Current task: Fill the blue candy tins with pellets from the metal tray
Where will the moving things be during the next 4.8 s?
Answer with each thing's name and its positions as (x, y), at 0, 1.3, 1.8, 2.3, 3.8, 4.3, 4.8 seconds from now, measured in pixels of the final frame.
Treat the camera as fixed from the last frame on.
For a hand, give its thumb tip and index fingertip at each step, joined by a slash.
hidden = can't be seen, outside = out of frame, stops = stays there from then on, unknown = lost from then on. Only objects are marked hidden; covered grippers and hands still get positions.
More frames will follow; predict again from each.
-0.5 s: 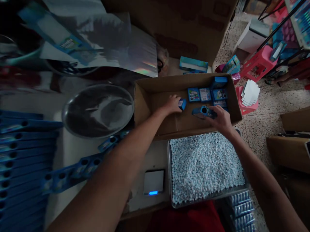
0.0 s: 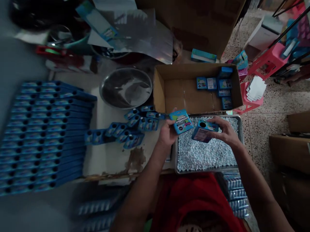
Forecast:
blue candy tin: (181, 121) (193, 140) (192, 142) (197, 152) (206, 142) (194, 145) (195, 147)
blue candy tin: (204, 131) (203, 141) (200, 143) (195, 145) (204, 134) (193, 138) (194, 141)
left hand: (176, 120)/(180, 111) (204, 150)/(197, 141) (198, 148)/(194, 142) (200, 161)/(192, 147) (209, 144)/(208, 136) (197, 148)/(190, 138) (196, 151)/(191, 141)
right hand: (206, 132)/(206, 124) (198, 142)/(205, 137) (195, 146)/(201, 141) (194, 161)/(195, 137) (214, 134)/(212, 130) (218, 132)/(214, 134) (208, 130)/(204, 134)

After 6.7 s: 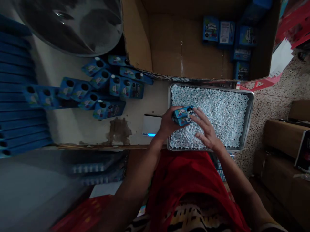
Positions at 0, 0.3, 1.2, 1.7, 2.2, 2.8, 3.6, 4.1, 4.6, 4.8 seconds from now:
blue candy tin: (185, 121) (186, 125) (188, 131) (185, 125) (180, 131) (191, 128) (189, 128) (191, 130) (178, 134) (180, 130)
blue candy tin: (183, 113) (185, 117) (187, 123) (183, 115) (179, 121) (190, 120) (187, 120) (188, 121) (174, 125) (177, 122)
left hand: (189, 124)/(182, 109) (188, 126)/(184, 112) (188, 135)/(184, 120) (190, 126)/(184, 109) (185, 135)/(182, 118) (192, 134)/(188, 118) (192, 133)/(186, 116) (193, 137)/(187, 117) (182, 140)/(174, 119) (182, 135)/(175, 119)
right hand: (194, 128)/(189, 115) (191, 108)/(195, 99) (200, 111)/(194, 117) (208, 123)/(210, 117) (194, 120)/(196, 118) (219, 113)/(214, 124) (219, 118)/(212, 125) (212, 127)/(213, 128) (196, 127)/(197, 122) (197, 126)/(198, 123)

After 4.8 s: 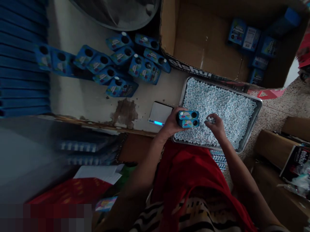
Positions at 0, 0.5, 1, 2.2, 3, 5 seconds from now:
blue candy tin: (189, 123) (193, 123) (195, 120) hidden hidden (84, 94)
blue candy tin: (188, 115) (192, 116) (194, 113) hidden hidden (69, 91)
blue candy tin: (237, 32) (237, 32) (237, 32) (237, 32) (237, 32) (211, 97)
blue candy tin: (268, 46) (268, 46) (268, 46) (268, 46) (265, 49) (222, 100)
left hand: (191, 129)/(186, 112) (193, 129)/(192, 113) (193, 123)/(192, 111) unknown
right hand: (205, 122)/(206, 120) (205, 122)/(201, 119) (213, 126)/(209, 121) (226, 110)/(225, 108) (250, 59)/(262, 51) unknown

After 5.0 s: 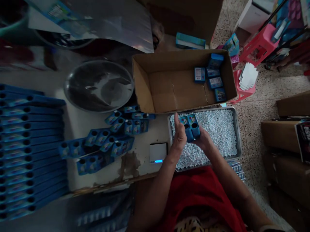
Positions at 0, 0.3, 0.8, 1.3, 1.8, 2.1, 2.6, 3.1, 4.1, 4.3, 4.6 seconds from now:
blue candy tin: (186, 128) (187, 132) (182, 148) (178, 132) (187, 140) (206, 145) (199, 143) (196, 144) (186, 143) stops
blue candy tin: (194, 126) (196, 131) (189, 142) (180, 125) (189, 133) (209, 139) (199, 137) (196, 138) (185, 137) stops
left hand: (184, 125)/(179, 113) (183, 127)/(179, 117) (184, 158)/(186, 131) (183, 136)/(178, 124) (190, 140)/(187, 130) (207, 147)/(206, 134) (203, 147)/(196, 135) (200, 145)/(195, 134) (184, 147)/(182, 135) (185, 146)/(183, 135) (189, 147)/(186, 135)

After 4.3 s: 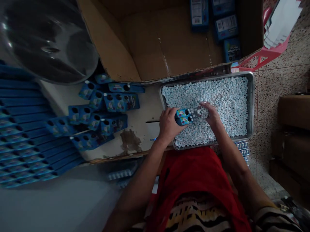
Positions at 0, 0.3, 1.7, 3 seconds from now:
blue candy tin: (185, 121) (184, 121) (185, 120) (170, 123)
blue candy tin: (183, 113) (183, 114) (184, 113) (170, 113)
left hand: (184, 124)/(180, 111) (189, 126)/(183, 112) (190, 124)/(184, 109) (181, 130)/(171, 110)
right hand: (201, 103)/(201, 105) (200, 107)/(194, 116) (200, 106)/(197, 111) (212, 101)/(212, 107)

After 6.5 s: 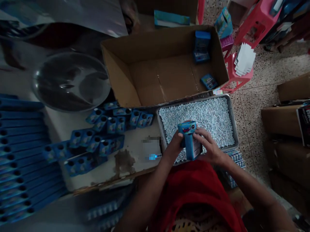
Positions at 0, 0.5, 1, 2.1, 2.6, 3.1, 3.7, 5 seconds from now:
blue candy tin: (187, 128) (176, 133) (176, 132) (185, 123) (207, 131) (190, 127) (187, 129) (182, 130)
blue candy tin: (193, 144) (195, 133) (188, 134) (180, 130) (200, 137) (187, 135) (185, 135) (183, 136)
left hand: (184, 132)/(194, 126) (182, 136)/(179, 122) (187, 140)/(179, 127) (185, 134)/(182, 119) (204, 144)/(203, 127) (194, 138)/(187, 125) (191, 138)/(186, 125) (183, 140)/(180, 127)
right hand: (195, 154)/(194, 135) (193, 140)/(197, 135) (188, 141)/(190, 140) (207, 129)/(210, 123) (214, 125)/(209, 122) (211, 125)/(206, 128) (204, 126)/(192, 131) (193, 122)/(186, 127)

